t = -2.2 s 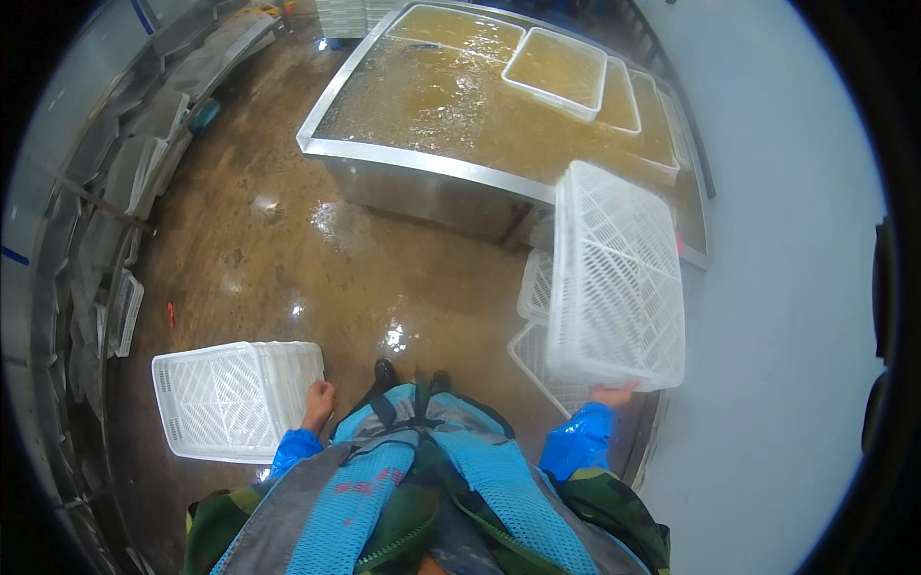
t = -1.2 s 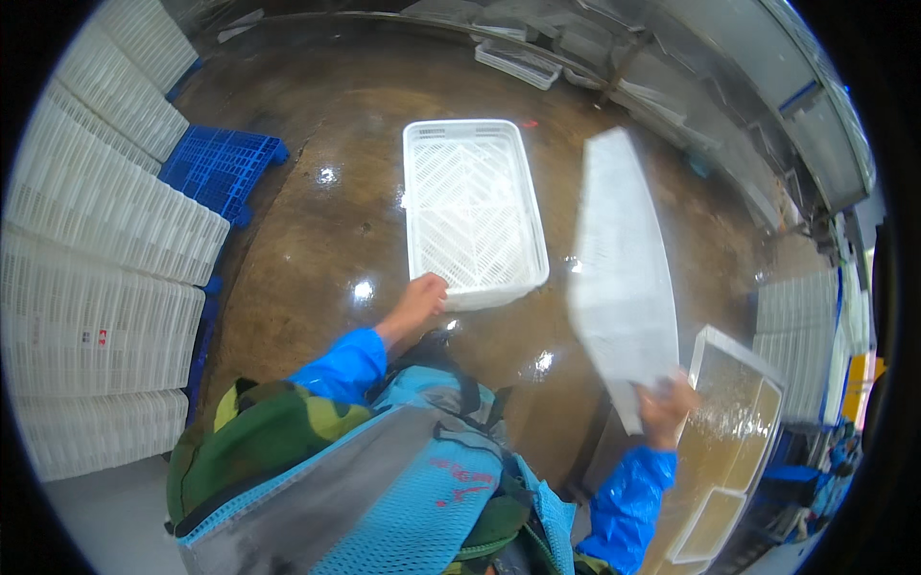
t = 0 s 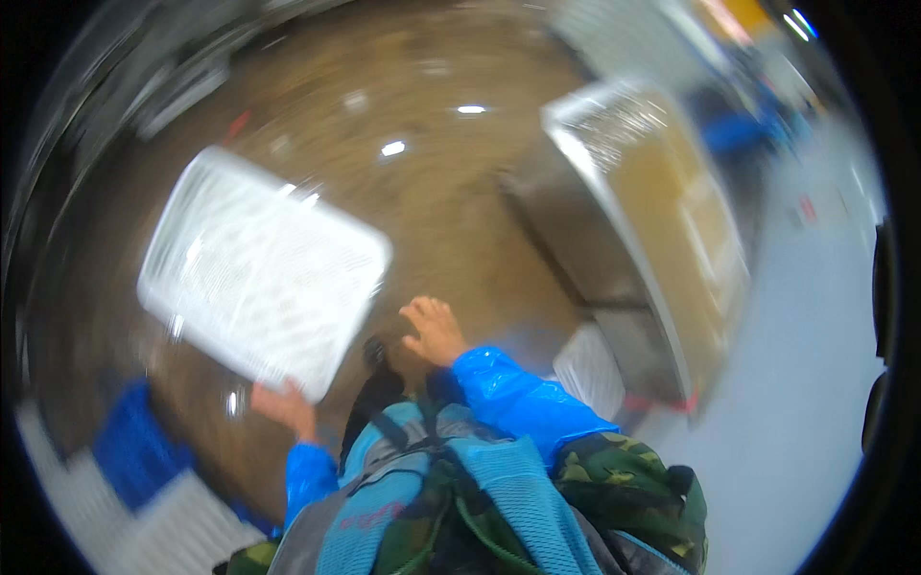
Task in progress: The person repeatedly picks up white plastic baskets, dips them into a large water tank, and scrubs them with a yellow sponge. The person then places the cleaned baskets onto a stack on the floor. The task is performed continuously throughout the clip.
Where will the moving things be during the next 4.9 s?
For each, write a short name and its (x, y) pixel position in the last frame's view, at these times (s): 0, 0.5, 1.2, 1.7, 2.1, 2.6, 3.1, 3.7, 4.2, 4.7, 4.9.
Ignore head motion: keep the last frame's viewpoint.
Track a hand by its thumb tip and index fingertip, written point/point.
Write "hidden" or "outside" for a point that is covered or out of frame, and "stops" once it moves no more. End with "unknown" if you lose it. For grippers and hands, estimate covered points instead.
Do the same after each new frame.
white plastic basket bunch: (263, 273) (252, 291) stops
white plastic basket bunch: (725, 299) (725, 299) (725, 299) (725, 299) (713, 305) (704, 310) (696, 316) (698, 296) (719, 260) (681, 209) (659, 225)
left hand: (287, 381)/(261, 380) (449, 295)/(444, 269) (595, 273)/(605, 253) (607, 266)/(616, 244) (613, 270)/(616, 246) (611, 266)/(618, 244) (617, 267)/(621, 245) (623, 266)/(627, 245) (527, 315)/(522, 304) (485, 337)/(476, 329) (489, 366)/(481, 358)
right hand: (411, 337)/(407, 309) (593, 397)/(598, 398) (669, 357)/(676, 357) (693, 328)/(701, 322) (682, 339)/(685, 338) (690, 305)/(688, 311) (678, 347)/(682, 344) (691, 307)/(693, 315) (773, 229)/(765, 238) (747, 216)/(746, 222) (701, 274)/(704, 268)

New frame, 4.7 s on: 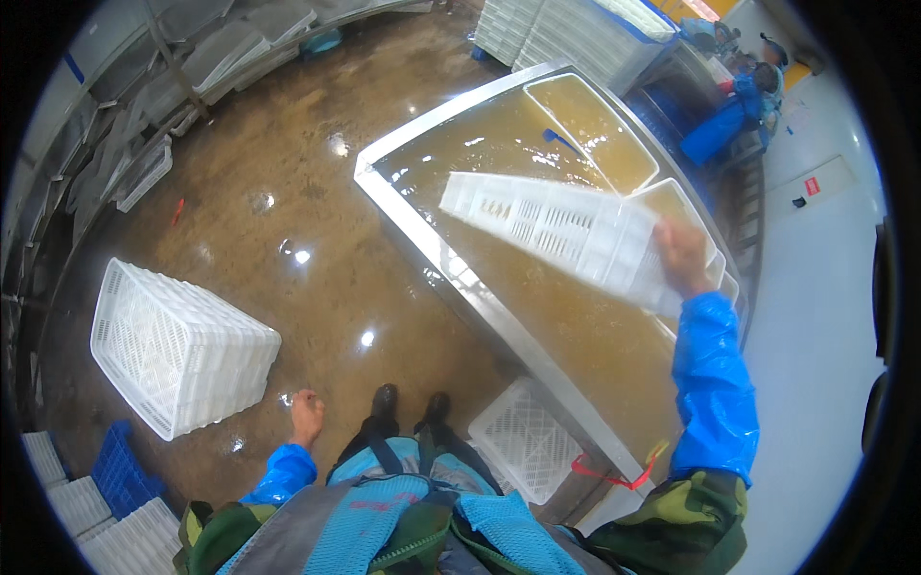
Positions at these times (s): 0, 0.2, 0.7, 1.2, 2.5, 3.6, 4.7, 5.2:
white plastic basket bunch: (561, 237) (549, 265) (517, 216) (536, 210) (553, 226) (519, 431) (138, 330) (139, 327)
left hand: (318, 405)/(311, 396) (326, 434)/(319, 425) (336, 487)/(329, 482) (358, 473)/(351, 469) (279, 429)/(279, 428) (262, 467)/(261, 463) (175, 467)/(181, 466) (167, 402)/(162, 398)
right hand: (657, 225)/(661, 236) (614, 329)/(619, 319) (555, 312)/(552, 300) (585, 280)/(588, 272) (638, 166)/(623, 180) (549, 527)/(558, 508) (188, 408)/(182, 395) (190, 374)/(192, 356)

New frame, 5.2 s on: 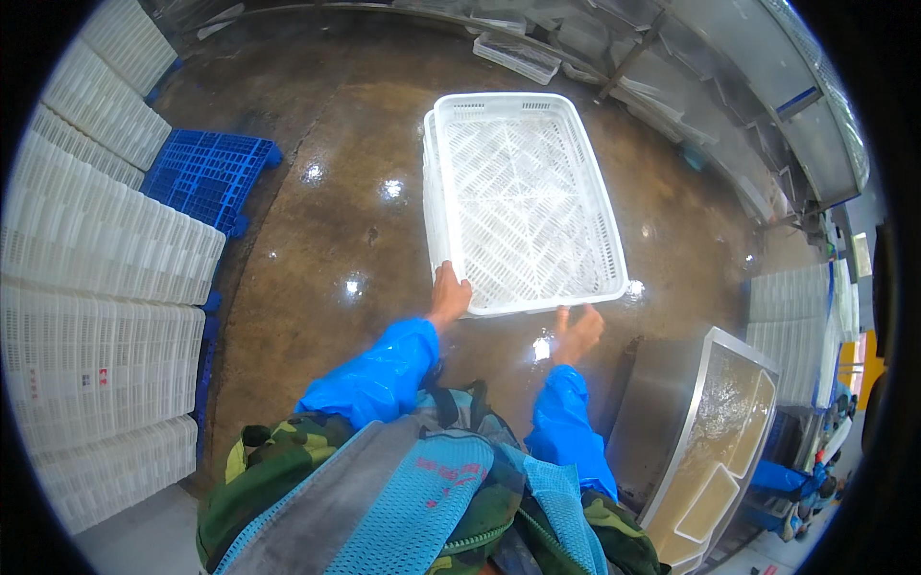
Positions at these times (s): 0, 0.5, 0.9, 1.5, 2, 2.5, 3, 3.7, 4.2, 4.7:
white plastic basket bunch: (527, 201) (515, 192) (515, 199) (513, 194) (494, 193) (562, 209) stops
white plastic basket bunch: (707, 503) (707, 503) (707, 503) (707, 503) (707, 503) (707, 503) (707, 503) (737, 497) (749, 524) (734, 538)
left hand: (466, 278)/(454, 265) (457, 272)/(446, 258) (462, 286)/(452, 271) (454, 281)/(447, 265) (422, 259)/(407, 256) (544, 309)/(545, 288) (625, 349)/(632, 334) (622, 379)/(628, 366) (604, 422)/(608, 410) (590, 403)/(593, 391)
right hand: (556, 309)/(579, 304) (554, 294)/(556, 285) (561, 294)/(565, 300) (556, 292)/(559, 296) (599, 423)/(595, 423) (630, 486)/(626, 486) (666, 511)/(671, 515) (662, 496)/(661, 499) (671, 560)/(671, 561) outside

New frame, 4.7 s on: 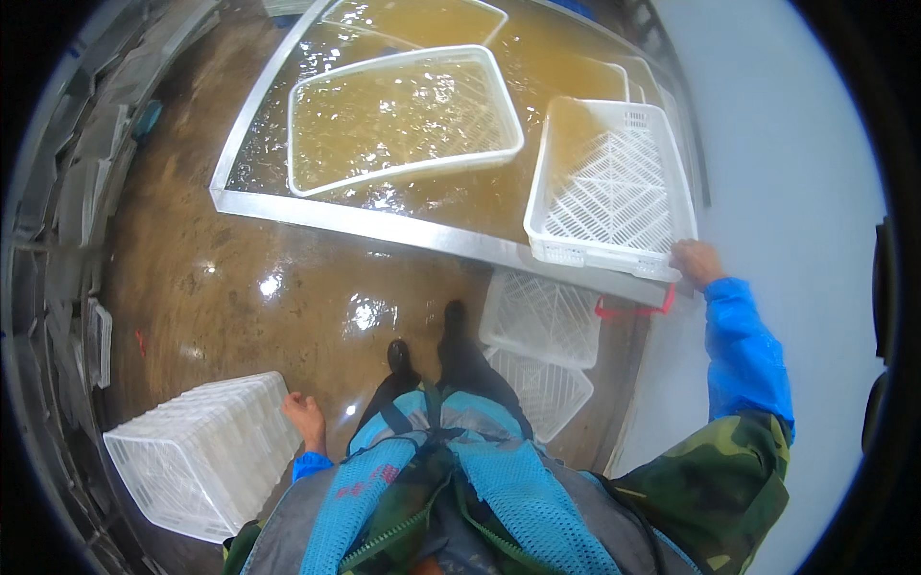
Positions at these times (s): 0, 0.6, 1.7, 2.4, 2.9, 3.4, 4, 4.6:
white plastic basket bunch: (610, 187) (588, 188) (598, 144) (594, 151) (711, 148) (638, 321) (663, 349) (628, 371)
left hand: (311, 398)/(300, 392) (299, 392)/(290, 387) (330, 422)/(324, 420) (337, 444)/(332, 444) (339, 368)/(334, 365) (313, 380)/(310, 377) (311, 425)/(307, 421) (317, 450)/(313, 447)
right hand: (675, 266)/(681, 263) (574, 278)/(581, 274) (577, 217)/(580, 213) (568, 205)/(573, 202) (753, 186)/(748, 180) (610, 419)/(608, 402) (657, 417)/(655, 398) (626, 444)/(640, 436)

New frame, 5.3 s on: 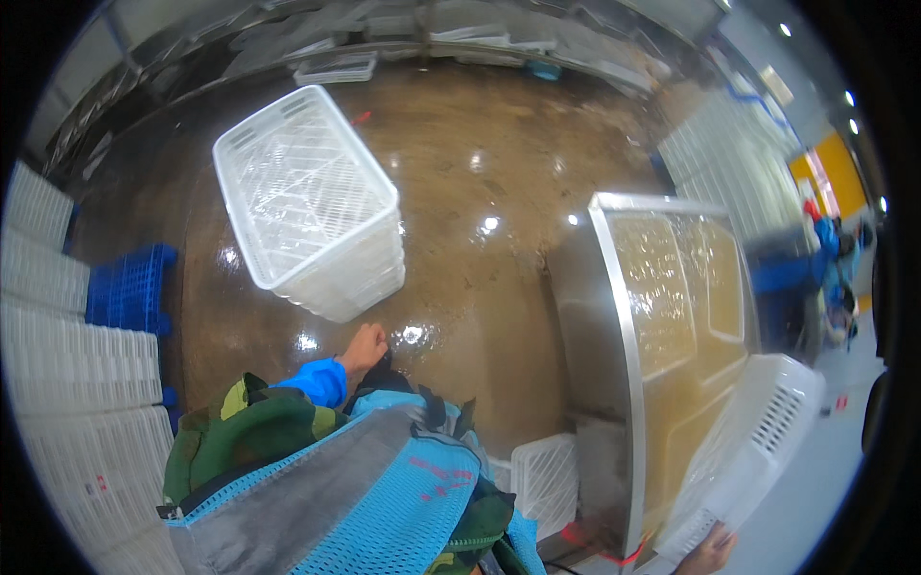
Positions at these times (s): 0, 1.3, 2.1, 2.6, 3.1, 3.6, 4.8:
white plastic basket bunch: (748, 453) (280, 162) stops
white plastic basket bunch: (724, 411) (724, 411) (724, 411) (724, 411) (724, 411) (714, 422) (709, 422)
left hand: (382, 346)/(380, 343) (254, 280)/(239, 252) (294, 256)/(277, 230) (491, 307)/(495, 284) (559, 335)/(564, 318) (576, 316)/(578, 303) (556, 379)/(554, 364)
right hand: (716, 529)/(721, 530) (390, 233)/(390, 220) (431, 284)/(444, 264) (639, 443)/(646, 446) (650, 459)/(662, 455) (654, 458)/(663, 449) (661, 458)/(670, 451)

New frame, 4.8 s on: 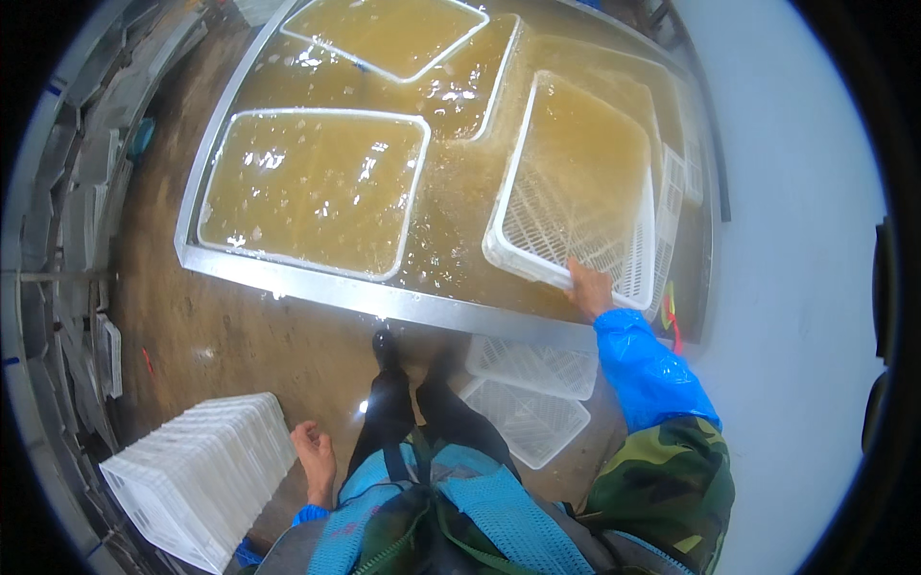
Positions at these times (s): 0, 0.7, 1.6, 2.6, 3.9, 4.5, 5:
white plastic basket bunch: (576, 194) (562, 171) (871, 317) (739, 369) (491, 363) (495, 365) (475, 321)
left hand: (322, 437)/(312, 424) (298, 431)/(291, 419) (289, 350)/(286, 335) (352, 421)/(346, 405) (390, 423)/(386, 395) (369, 407)/(371, 380) (351, 412)/(350, 385)
right hand: (568, 288)/(570, 269) (565, 215)/(573, 189) (847, 436)/(849, 427) (702, 417)/(716, 407) (561, 406)/(566, 399) (567, 411)/(565, 406) (658, 321)/(666, 320)

